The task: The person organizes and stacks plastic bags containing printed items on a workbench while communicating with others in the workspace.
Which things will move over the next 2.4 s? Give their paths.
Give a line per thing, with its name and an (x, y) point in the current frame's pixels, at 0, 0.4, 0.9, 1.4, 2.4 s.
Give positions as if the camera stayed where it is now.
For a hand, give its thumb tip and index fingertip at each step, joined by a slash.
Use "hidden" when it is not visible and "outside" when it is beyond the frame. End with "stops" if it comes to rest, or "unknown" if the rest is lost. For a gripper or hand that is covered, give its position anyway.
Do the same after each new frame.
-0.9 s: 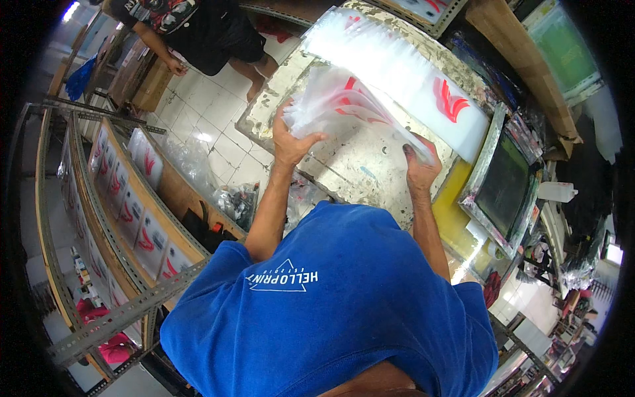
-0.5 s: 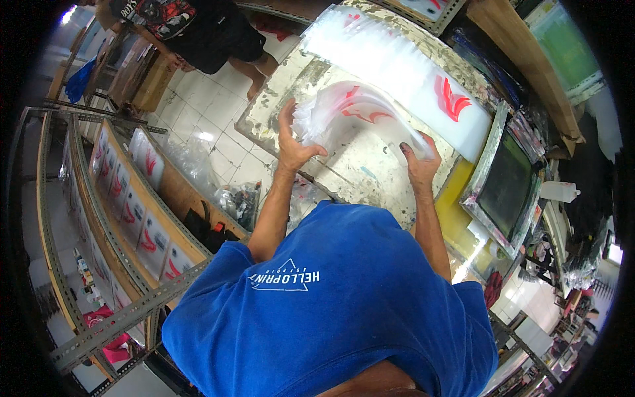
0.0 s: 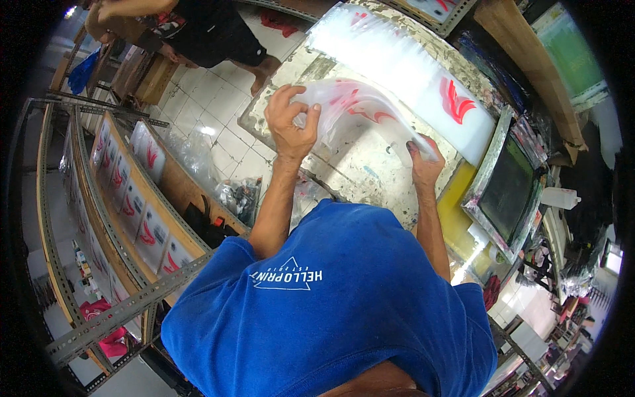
stack of clear plastic bags with red print: (359, 105) (352, 107) (350, 106) (370, 116) (447, 126)
left hand: (316, 106)/(310, 106) (296, 114)/(296, 113) (330, 150)/(280, 94) (329, 88)/(328, 85) (413, 102)/(402, 79)
right hand: (409, 143)/(415, 135) (411, 142)/(416, 133) (408, 138)/(414, 131) (417, 109)/(421, 101) (487, 131)/(490, 132)

